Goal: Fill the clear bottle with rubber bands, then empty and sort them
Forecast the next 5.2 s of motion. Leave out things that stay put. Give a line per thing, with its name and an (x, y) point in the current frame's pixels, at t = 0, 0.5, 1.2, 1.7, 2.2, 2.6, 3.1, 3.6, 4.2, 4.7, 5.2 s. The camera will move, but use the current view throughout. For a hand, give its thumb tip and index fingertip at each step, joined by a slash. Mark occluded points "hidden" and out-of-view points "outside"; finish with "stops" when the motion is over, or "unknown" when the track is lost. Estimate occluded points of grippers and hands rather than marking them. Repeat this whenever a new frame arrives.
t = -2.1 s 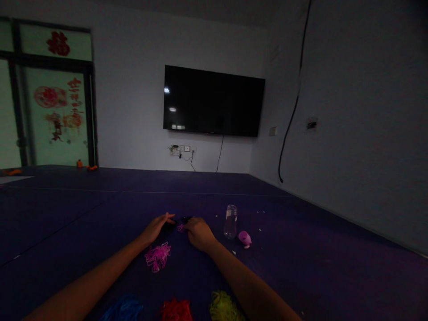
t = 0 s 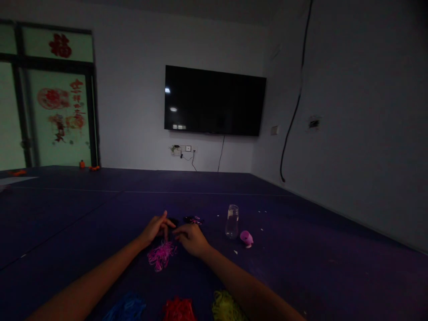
dark rubber band bunch: (193, 220) (193, 220) (192, 221) (194, 221) (191, 221) (189, 220) (187, 221) (182, 222) (183, 220) stops
left hand: (167, 210)/(176, 228) (170, 213)/(169, 235) (175, 221)/(169, 232) (167, 213)/(165, 227) (166, 215)/(162, 229) (170, 221)/(169, 228) (170, 222)/(170, 228) (171, 223)/(172, 228) (173, 227)/(180, 224) stops
right hand: (181, 237)/(169, 236) (176, 239)/(164, 238) (203, 224)/(198, 224) (178, 245)/(172, 253) (201, 222)/(193, 221) (200, 228)/(193, 226) (195, 228)/(188, 226) (193, 232)/(182, 223) (193, 232)/(184, 225) (197, 226)/(192, 227) (197, 226)/(192, 227)

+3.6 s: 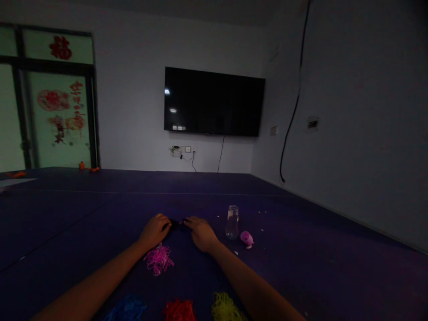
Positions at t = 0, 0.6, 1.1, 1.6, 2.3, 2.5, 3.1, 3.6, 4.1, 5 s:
left hand: (171, 224)/(172, 229) (173, 227)/(180, 225) (174, 229)/(182, 224) (174, 230)/(181, 226) (174, 231)/(181, 226) (174, 231)/(182, 225) (175, 231)/(181, 225) (174, 229)/(180, 222) (172, 224)/(177, 223) (172, 225)/(174, 227)
right hand: (193, 233)/(182, 224) (193, 233)/(183, 226) (197, 227)/(191, 227) (197, 227)/(192, 227) (197, 227)/(196, 230) (198, 227)/(195, 229) (199, 225)/(197, 229) (200, 226)/(195, 226) (199, 227)/(190, 225) (201, 222)/(192, 221)

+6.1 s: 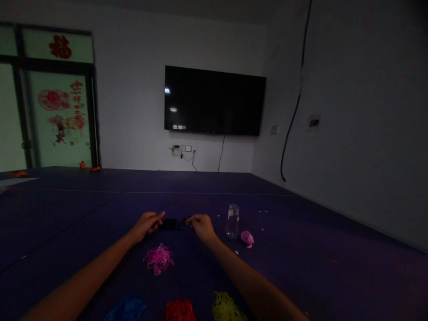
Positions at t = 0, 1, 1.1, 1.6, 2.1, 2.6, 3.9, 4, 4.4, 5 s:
dark rubber band bunch: (175, 224) (184, 223) (184, 222) (184, 222) (182, 223) (180, 223) (181, 222) stops
left hand: (166, 214)/(161, 229) (167, 223)/(166, 229) (167, 223)/(166, 229) (168, 224)/(168, 230) (170, 226)/(174, 225) (170, 227)/(176, 223) (173, 231)/(180, 224) (174, 231)/(180, 224) (176, 234)/(183, 226) (176, 234)/(183, 226)
right hand: (193, 223)/(185, 224) (205, 228)/(201, 227) (205, 227)/(201, 227) (202, 227)/(195, 217) (194, 230)/(189, 224) (188, 230)/(183, 226) (192, 228)/(184, 221) (188, 229)/(184, 218) (184, 230)/(182, 221) (191, 228)/(183, 221)

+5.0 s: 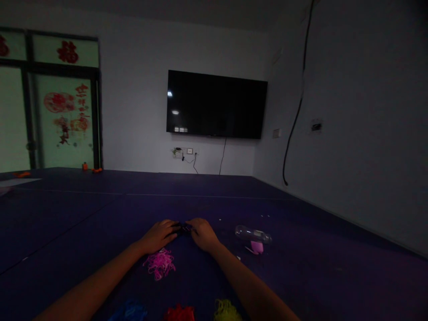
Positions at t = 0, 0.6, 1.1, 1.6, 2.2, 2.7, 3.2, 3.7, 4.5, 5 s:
right hand: (192, 232)/(184, 224) (193, 234)/(184, 232) (195, 232)/(186, 227) (193, 234)/(186, 231) (194, 233)/(186, 232) (195, 232)/(187, 230) (200, 224)/(191, 223) (200, 227)/(194, 226) (200, 229)/(193, 227) (194, 229)/(192, 227)

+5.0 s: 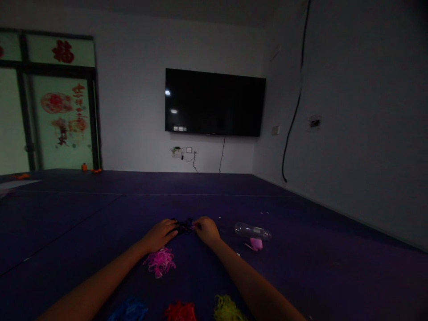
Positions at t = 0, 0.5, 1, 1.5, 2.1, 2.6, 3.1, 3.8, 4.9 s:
right hand: (194, 228)/(191, 226) (196, 227)/(189, 227) (183, 232)/(178, 234) (176, 234)/(174, 242) (177, 231)/(174, 236) (197, 218)/(196, 223) (193, 225)/(194, 231) (177, 231)/(171, 243) (188, 228)/(185, 235)

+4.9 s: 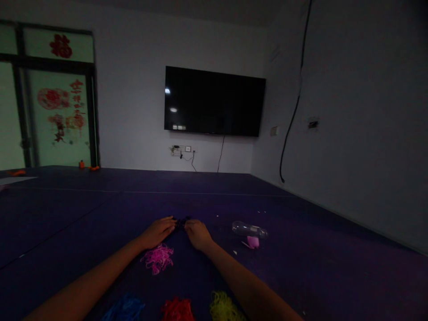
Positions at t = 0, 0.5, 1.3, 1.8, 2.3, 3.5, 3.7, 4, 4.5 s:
left hand: (174, 229)/(180, 226) (176, 232)/(182, 228) (174, 229)/(180, 225) (175, 232)/(181, 228) (175, 232)/(182, 228) (176, 231)/(178, 235) (175, 229)/(180, 230) (176, 231)/(180, 233) (175, 231)/(173, 239)

